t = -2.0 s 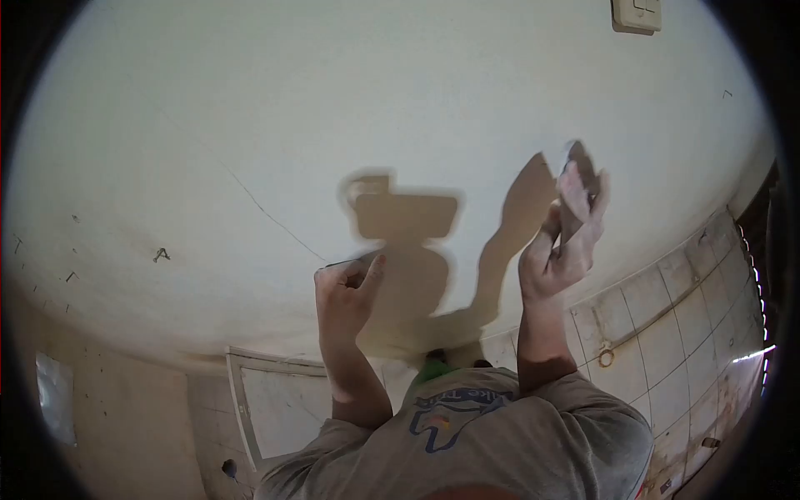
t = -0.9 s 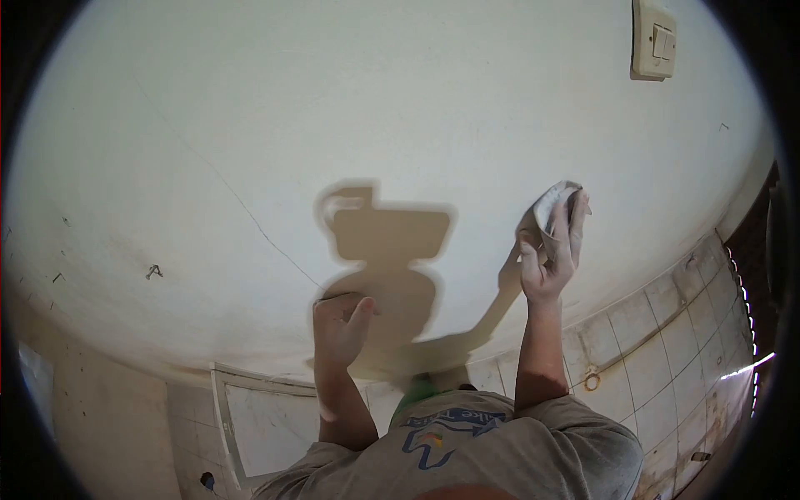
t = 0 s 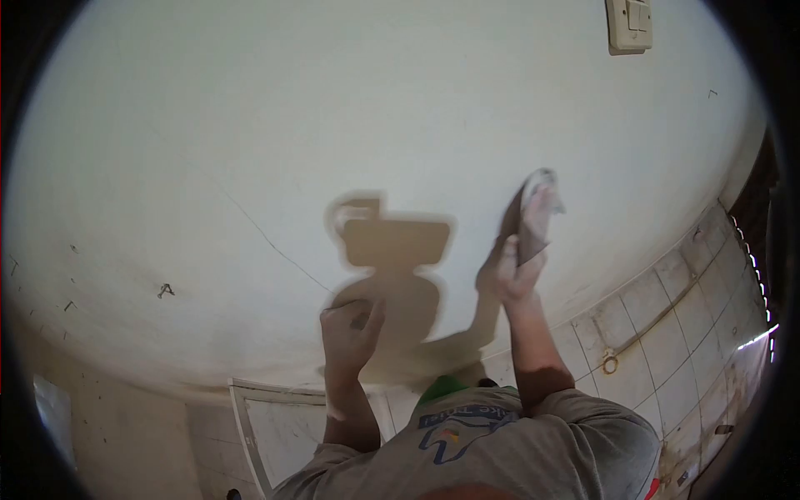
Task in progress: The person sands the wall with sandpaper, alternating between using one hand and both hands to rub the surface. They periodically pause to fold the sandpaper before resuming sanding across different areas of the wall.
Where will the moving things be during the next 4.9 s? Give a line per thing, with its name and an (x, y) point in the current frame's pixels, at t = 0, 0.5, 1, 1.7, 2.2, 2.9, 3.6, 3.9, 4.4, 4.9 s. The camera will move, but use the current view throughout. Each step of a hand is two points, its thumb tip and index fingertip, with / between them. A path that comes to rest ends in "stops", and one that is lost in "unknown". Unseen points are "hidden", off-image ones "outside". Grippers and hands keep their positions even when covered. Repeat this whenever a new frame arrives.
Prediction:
folded sandpaper sheet: (538, 207) (591, 203) (579, 168) (616, 167) (622, 166) (604, 166) (560, 186) (579, 171) (593, 177) (576, 188)
left hand: (379, 297)/(376, 314) (377, 297)/(373, 310) (375, 281)/(388, 296) (375, 282)/(381, 304) (366, 277)/(382, 305) (365, 277)/(384, 301) (322, 327)/(387, 296) (356, 291)/(388, 297) (372, 284)/(384, 292) (372, 287)/(387, 292)
right hand: (514, 235)/(529, 195) (561, 212)/(572, 193) (556, 190)/(571, 149) (588, 182)/(604, 147) (598, 175)/(616, 146) (582, 186)/(602, 150) (540, 213)/(549, 168) (560, 196)/(573, 152) (570, 191)/(590, 155) (561, 208)/(579, 169)

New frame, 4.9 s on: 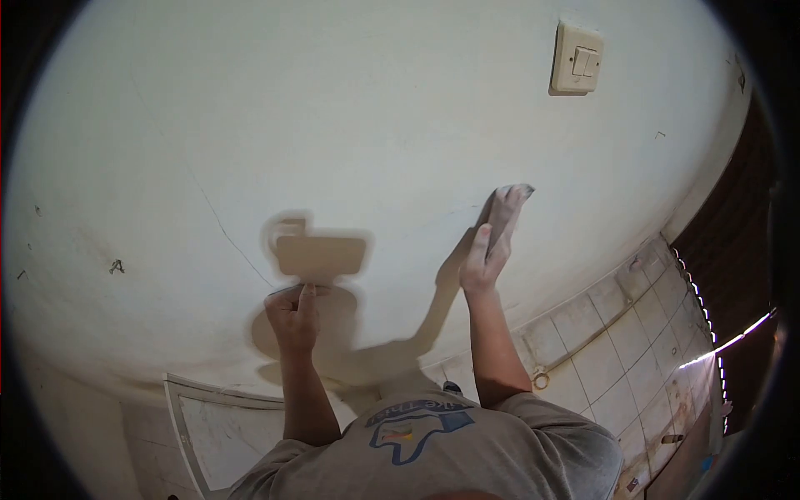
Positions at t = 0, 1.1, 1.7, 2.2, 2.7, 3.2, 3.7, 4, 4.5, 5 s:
folded sandpaper sheet: (509, 207) (520, 190) (501, 205) (522, 203) (529, 201) (536, 193) (540, 194) (492, 212) (487, 215) (478, 219)
left hand: (311, 284)/(325, 290) (333, 285)/(335, 293) (342, 285)/(340, 296) (339, 285)/(344, 298) (339, 287)/(345, 299) (339, 283)/(345, 295) stops
right hand: (493, 224)/(514, 191) (495, 201)/(517, 171) (475, 220)/(499, 187) (499, 217)/(519, 189) (506, 217)/(525, 186) (516, 209)/(533, 179) (517, 209)/(534, 186) (479, 230)/(491, 197) (468, 235)/(475, 205) (458, 240)/(465, 207)

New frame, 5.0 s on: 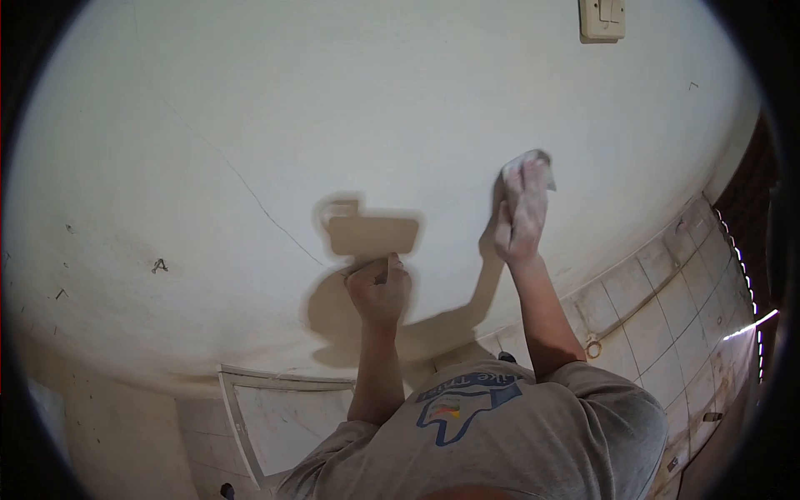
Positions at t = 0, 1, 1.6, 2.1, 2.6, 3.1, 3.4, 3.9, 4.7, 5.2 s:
folded sandpaper sheet: (526, 179) (528, 171) (510, 165) (522, 159) (525, 172) (495, 165) (563, 147) (566, 150) (495, 181) (549, 148)
right hand: (508, 202)/(511, 166) (515, 195)/(526, 154) (490, 197)/(491, 154) (500, 187)/(507, 144) (507, 196)/(516, 156) (477, 197)/(480, 156) (533, 160)/(555, 126) (540, 164)/(557, 128) (477, 210)/(474, 173) (529, 177)/(544, 134)

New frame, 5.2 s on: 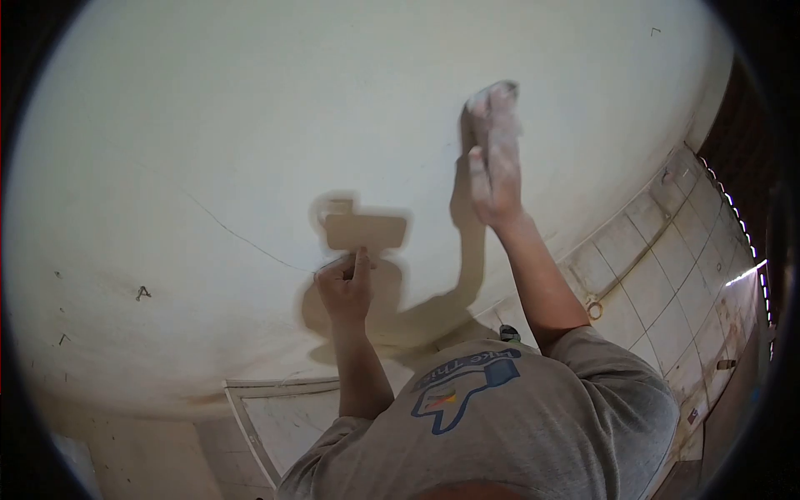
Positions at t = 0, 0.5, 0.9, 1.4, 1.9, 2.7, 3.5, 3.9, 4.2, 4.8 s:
folded sandpaper sheet: (492, 112) (504, 116) (527, 110) (520, 126) (481, 164) (478, 81) (453, 164) (496, 99) (476, 168) (493, 127)
right hand: (477, 146)/(484, 99) (486, 144)/(494, 102) (509, 127)/(521, 89) (498, 153)/(507, 113) (476, 188)/(465, 154) (455, 124)/(455, 71) (438, 196)/(428, 162) (473, 128)/(482, 82) (464, 193)/(462, 159) (472, 152)/(481, 113)

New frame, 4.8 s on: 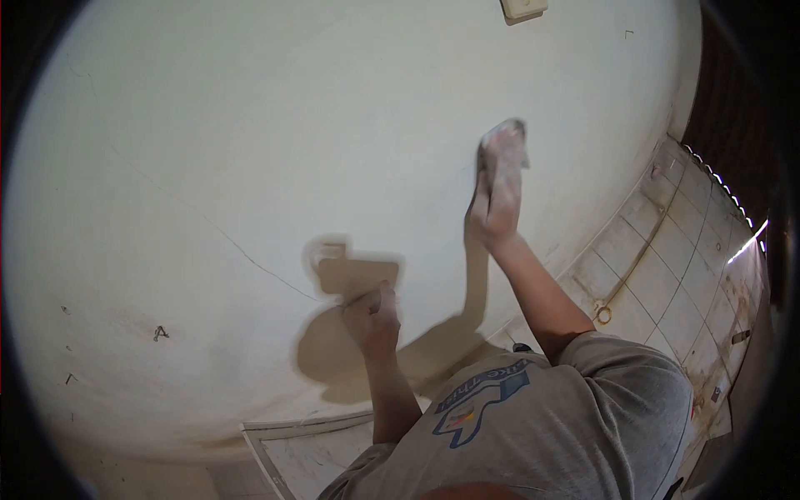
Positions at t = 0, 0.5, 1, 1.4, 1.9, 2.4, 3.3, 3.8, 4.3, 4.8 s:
folded sandpaper sheet: (502, 147) (481, 178) (448, 194) (482, 132) (526, 123) (525, 120) (478, 162) (462, 177) (459, 183) (482, 157)
right hand: (484, 173)/(491, 136) (469, 209)/(464, 174) (442, 226)/(429, 193) (460, 167)/(466, 123) (507, 139)/(521, 106) (511, 143)/(528, 108) (464, 198)/(460, 158) (450, 211)/(440, 177) (447, 218)/(437, 185) (476, 184)/(471, 145)

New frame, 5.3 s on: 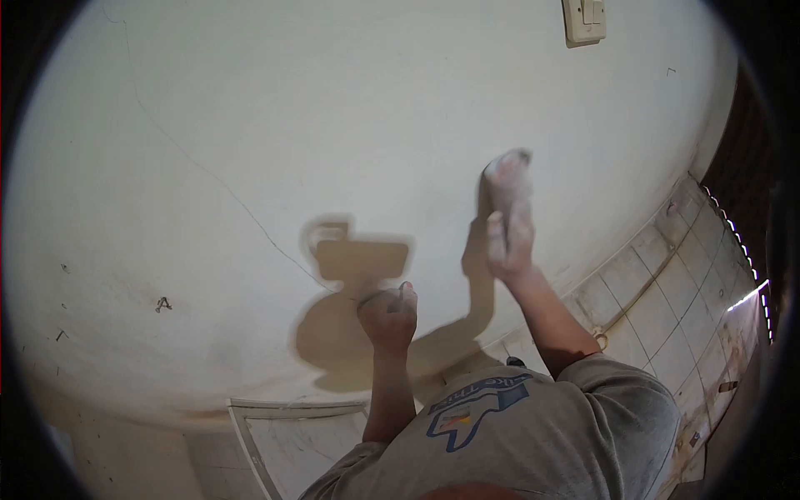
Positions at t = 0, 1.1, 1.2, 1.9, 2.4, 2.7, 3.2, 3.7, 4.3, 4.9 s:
folded sandpaper sheet: (508, 181) (459, 191) (464, 201) (535, 159) (534, 162) (470, 216) (513, 179) (496, 196) (495, 196) (489, 179)
right hand: (495, 210)/(499, 168) (458, 220)/(442, 181) (458, 230)/(441, 194) (516, 185)/(520, 148) (512, 194)/(512, 156) (458, 245)/(450, 214) (502, 212)/(498, 177) (488, 220)/(481, 189) (486, 220)/(484, 187) (477, 216)/(473, 176)

